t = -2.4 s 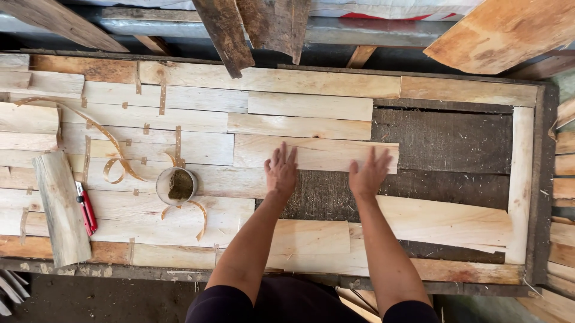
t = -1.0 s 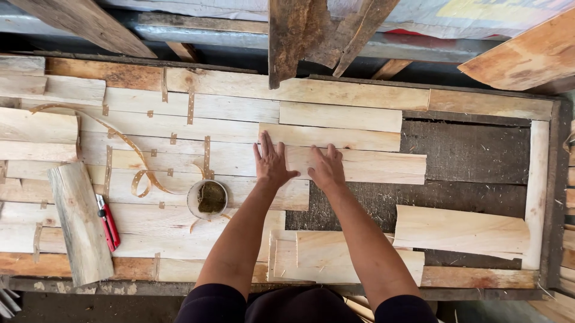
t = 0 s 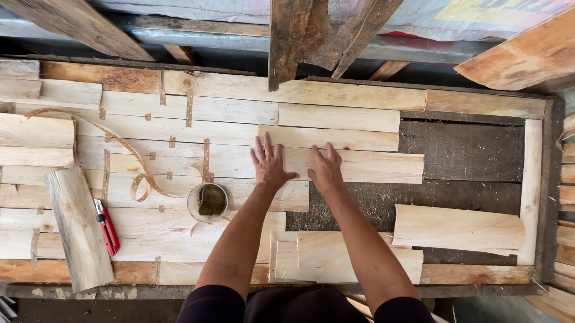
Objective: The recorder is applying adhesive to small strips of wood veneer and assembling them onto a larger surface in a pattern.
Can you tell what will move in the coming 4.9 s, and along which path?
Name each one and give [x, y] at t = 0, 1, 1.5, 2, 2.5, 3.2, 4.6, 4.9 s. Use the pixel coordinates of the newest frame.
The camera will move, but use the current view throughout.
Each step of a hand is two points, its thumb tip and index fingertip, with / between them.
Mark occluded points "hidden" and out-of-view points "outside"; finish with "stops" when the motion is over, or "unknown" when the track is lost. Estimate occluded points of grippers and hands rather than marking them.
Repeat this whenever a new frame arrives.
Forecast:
left hand: [299, 178]/[279, 142] [291, 167]/[305, 139] [287, 168]/[304, 138] [288, 168]/[304, 138] [301, 171]/[296, 139] [300, 176]/[285, 135] stops
right hand: [307, 173]/[314, 146] [365, 147]/[399, 136] [367, 147]/[398, 138] [339, 147]/[359, 125] [297, 160]/[304, 134] [296, 161]/[303, 127] [298, 165]/[297, 116] [298, 164]/[298, 116]

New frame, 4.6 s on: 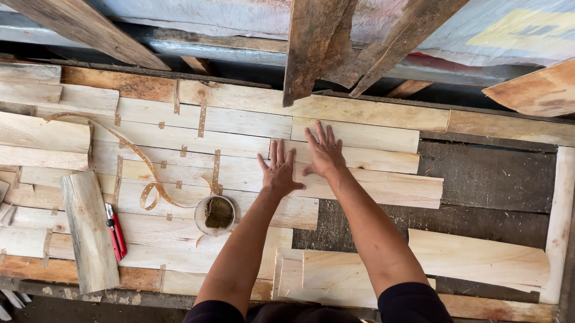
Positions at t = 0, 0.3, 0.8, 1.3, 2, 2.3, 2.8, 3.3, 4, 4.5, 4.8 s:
left hand: [305, 191]/[291, 148] [307, 189]/[293, 146] [307, 191]/[299, 139] stops
right hand: [304, 179]/[306, 129] [304, 178]/[307, 129] [317, 154]/[326, 131] [362, 146]/[407, 133] [374, 147]/[417, 137] [374, 146]/[411, 135] [313, 148]/[310, 127] [305, 143]/[306, 116] stops

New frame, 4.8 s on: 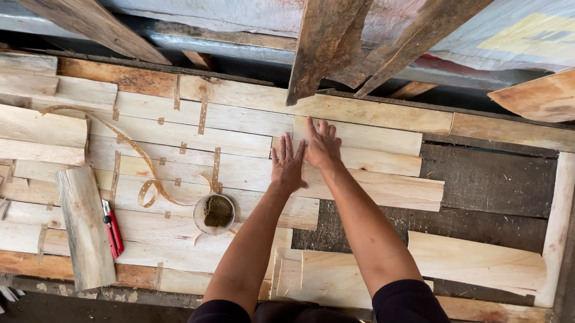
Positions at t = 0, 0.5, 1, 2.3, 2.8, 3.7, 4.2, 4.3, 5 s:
clear plastic cup with sponge: [215, 214] [215, 214] [215, 214] [215, 214] [215, 214] [215, 214] [215, 214] [215, 214] [239, 194]
short curled brown tape strip: [199, 236] [199, 236] [199, 236] [236, 276] [244, 271] [250, 257] [215, 241] [202, 231] [114, 199]
left hand: [308, 189]/[302, 138] [306, 187]/[300, 143] [310, 191]/[298, 159] [245, 260]/[248, 258] [242, 261]/[245, 264] [248, 259]/[251, 255] [210, 243]/[212, 239] [186, 237]/[190, 232] [164, 228]/[147, 217]
right hand: [306, 145]/[310, 116] [309, 149]/[310, 124] [309, 167]/[310, 147] [250, 245]/[250, 244] [270, 232]/[268, 234] [265, 239]/[262, 234] [239, 234]/[239, 225] [229, 229]/[234, 217] [252, 203]/[255, 196]

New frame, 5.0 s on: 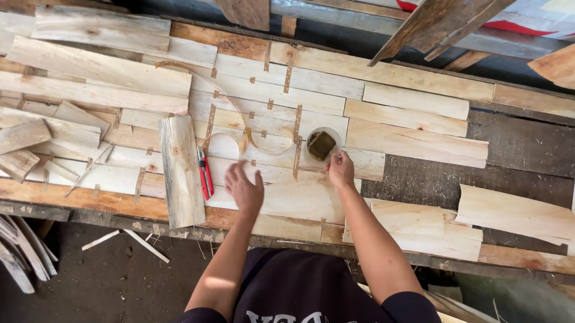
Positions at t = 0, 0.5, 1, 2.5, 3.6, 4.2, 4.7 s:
left hand: [258, 172]/[243, 162] [284, 186]/[294, 171] [293, 179]/[293, 178] [295, 179]/[295, 177] [292, 168]/[292, 168] [298, 178]/[289, 177] [298, 176]/[288, 172]
right hand: [332, 154]/[332, 151] [341, 155]/[349, 151] [310, 173]/[311, 173] [308, 178]/[307, 174] [310, 187]/[302, 174] [297, 170]/[305, 171] [294, 170]/[305, 172]

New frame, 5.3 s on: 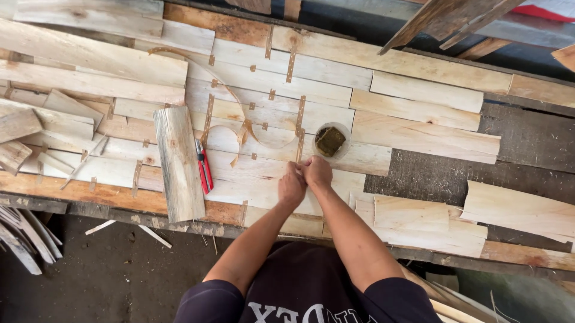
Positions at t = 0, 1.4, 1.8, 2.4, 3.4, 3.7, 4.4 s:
small torn piece of brown tape: hidden [304, 168] [289, 182] [326, 151] [324, 146] stops
left hand: [303, 177]/[298, 169] [274, 183]/[276, 183] [287, 187]/[283, 179] [297, 187]/[295, 182] [287, 198]/[285, 193] [281, 199]/[283, 193] [281, 204]/[284, 196]
right hand: [297, 166]/[306, 169] [298, 167]/[310, 169] [293, 185]/[292, 180] [329, 147]/[331, 148] [324, 146]/[327, 146] stops

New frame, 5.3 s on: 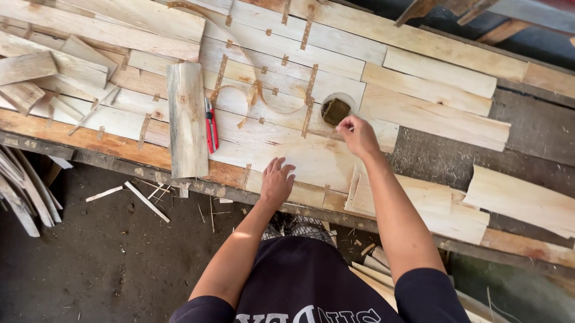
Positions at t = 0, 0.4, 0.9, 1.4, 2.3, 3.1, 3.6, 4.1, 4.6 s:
small torn piece of brown tape: [338, 129] [328, 195] [326, 198] stops
left hand: [293, 175]/[292, 168] [310, 203]/[317, 201] [305, 210]/[321, 206] [307, 211]/[326, 204] [310, 213]/[322, 206] [305, 212]/[321, 207] [305, 208]/[314, 207] [306, 206]/[315, 204] [307, 203]/[316, 204]
right hand: [339, 128]/[342, 128] [326, 198]/[327, 199] [323, 204]/[327, 203] [323, 202]/[327, 202] [326, 199]/[330, 196] [320, 200]/[331, 198] [326, 207]/[331, 197] [322, 207]/[330, 196] [324, 202]/[330, 197]

